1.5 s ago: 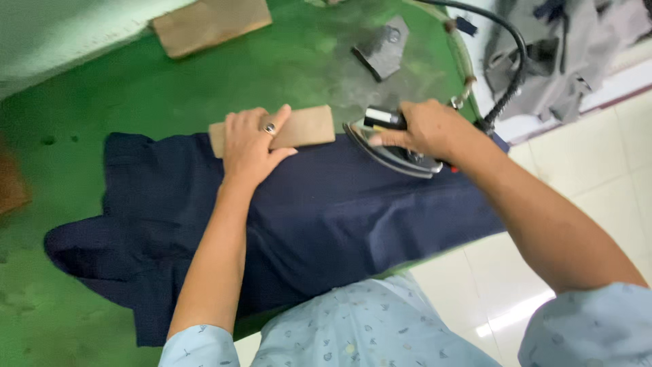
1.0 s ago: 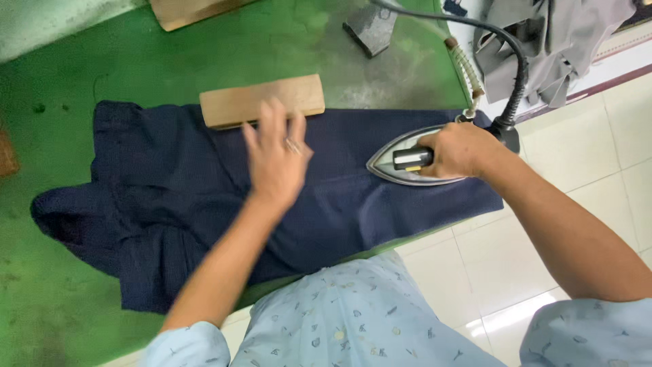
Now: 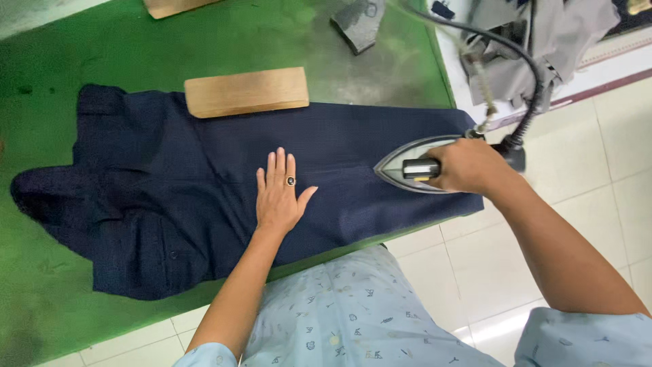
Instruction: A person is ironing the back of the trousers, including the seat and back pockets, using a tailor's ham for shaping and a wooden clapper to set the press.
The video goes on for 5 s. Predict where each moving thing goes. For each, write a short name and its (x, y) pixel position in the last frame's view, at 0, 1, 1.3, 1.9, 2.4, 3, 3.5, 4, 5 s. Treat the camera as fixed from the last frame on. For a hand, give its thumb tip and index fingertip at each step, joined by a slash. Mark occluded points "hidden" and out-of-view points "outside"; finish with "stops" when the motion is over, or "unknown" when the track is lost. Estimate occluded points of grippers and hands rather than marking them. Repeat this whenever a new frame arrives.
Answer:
steam iron with black handle: (436, 166) (360, 106) (408, 121) outside outside outside stops
navy blue trousers: (244, 189) (244, 189) (244, 189) (244, 189) (248, 182) (204, 206) (38, 308) outside (73, 265)
light wooden clapper block: (247, 93) (242, 64) (284, 113) (342, 104) (295, 70) stops
grey padded tailor's ham on wooden base: hidden hidden hidden hidden hidden hidden outside outside (258, 262)
left hand: (316, 194)/(291, 161) (264, 92)/(242, 47) (298, 141)/(302, 107) (343, 128)/(364, 94) (98, 188)/(88, 208) (43, 320)/(67, 317) unknown
right hand: (428, 189)/(432, 172) (341, 100)/(353, 93) (398, 116)/(410, 110) outside (325, 24)/outside (279, 153)/(271, 122) outside outside (329, 193)/(297, 128)

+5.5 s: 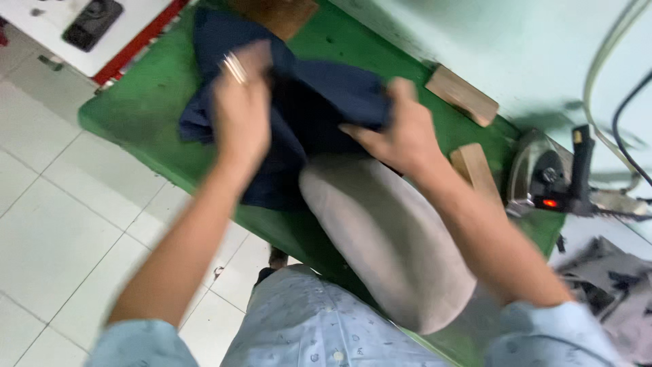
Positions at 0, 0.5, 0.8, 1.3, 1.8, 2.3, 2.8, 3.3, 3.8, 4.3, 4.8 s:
navy blue trousers: (290, 117) (265, 71) (326, 187) (345, 220) (342, 196) (331, 221) (327, 209) (328, 202) (315, 200) (325, 208) (314, 205)
left hand: (259, 92)/(264, 85) (255, 160)/(246, 178) (348, 294)/(335, 305) (377, 363)/(391, 348) (403, 240)/(415, 210) (263, 206)/(240, 208) (340, 145)/(321, 150) (423, 258)/(439, 231) (437, 273)/(447, 233) (323, 159)/(308, 151) (441, 265)/(457, 231)

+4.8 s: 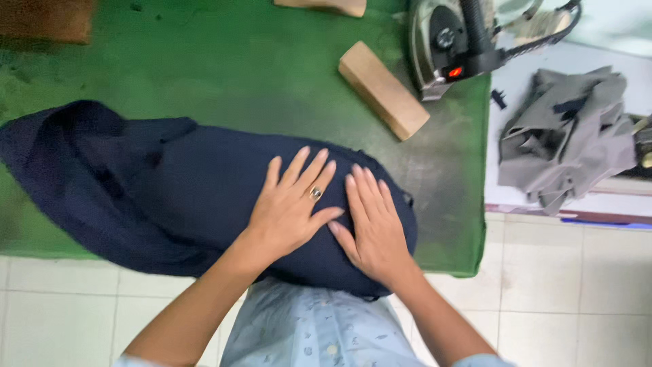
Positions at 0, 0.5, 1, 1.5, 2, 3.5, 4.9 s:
steam iron with black handle: (450, 41) (442, 40) (468, 108) (301, 160) (223, 146) (252, 116) (417, 255)
left hand: (342, 216)/(342, 171) (380, 244)/(354, 201) (308, 210)/(299, 188) (245, 202)/(179, 143) (380, 260)/(357, 218) (327, 247)/(280, 221) (346, 192)/(349, 154)
right hand: (330, 233)/(345, 187) (444, 16)/outside (457, 75)/(487, 99) (238, 137)/(294, 138) (122, 141)/(186, 124) (169, 77)/(228, 84) (402, 258)/(433, 249)

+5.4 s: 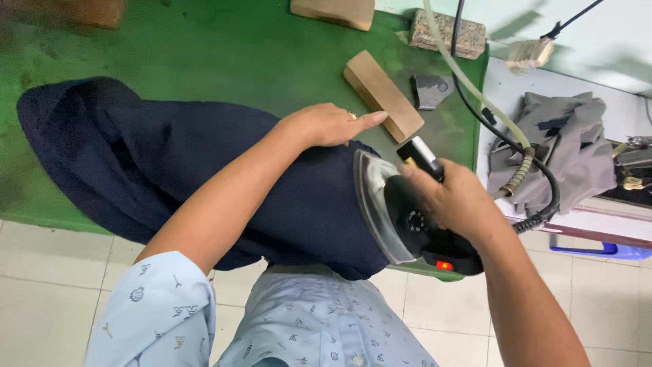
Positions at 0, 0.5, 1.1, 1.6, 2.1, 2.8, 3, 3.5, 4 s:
steam iron with black handle: (410, 214) (393, 194) (342, 169) (261, 124) (284, 135) (364, 163) (332, 155) (346, 223) (411, 260)
left hand: (385, 120)/(350, 141) (316, 96)/(308, 90) (229, 147)/(223, 117) (263, 197)/(213, 168) (257, 197)/(210, 173) (320, 228)/(293, 195) (323, 233)/(305, 202) (245, 219)/(226, 188) (245, 176)/(210, 145)
right hand: (402, 175)/(423, 199) (374, 158)/(410, 179) (303, 136)/(333, 145) (188, 84)/(249, 97) (220, 97)/(278, 111) (329, 122)/(373, 134) (281, 121)/(340, 132) (318, 249)/(344, 228) (420, 251)/(440, 267)

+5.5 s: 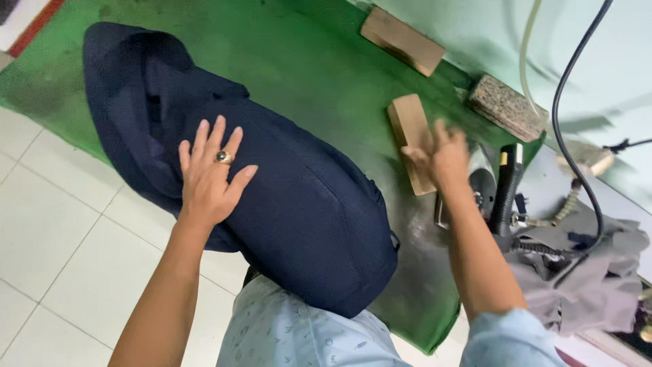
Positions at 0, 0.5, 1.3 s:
light wooden clapper block: (416, 144) (302, 151) (411, 272)
left hand: (256, 171)/(240, 134) (243, 180)/(219, 134) (189, 134)/(169, 132)
right hand: (418, 156)/(446, 124) (306, 188)/(310, 136) (398, 273)/(421, 242)

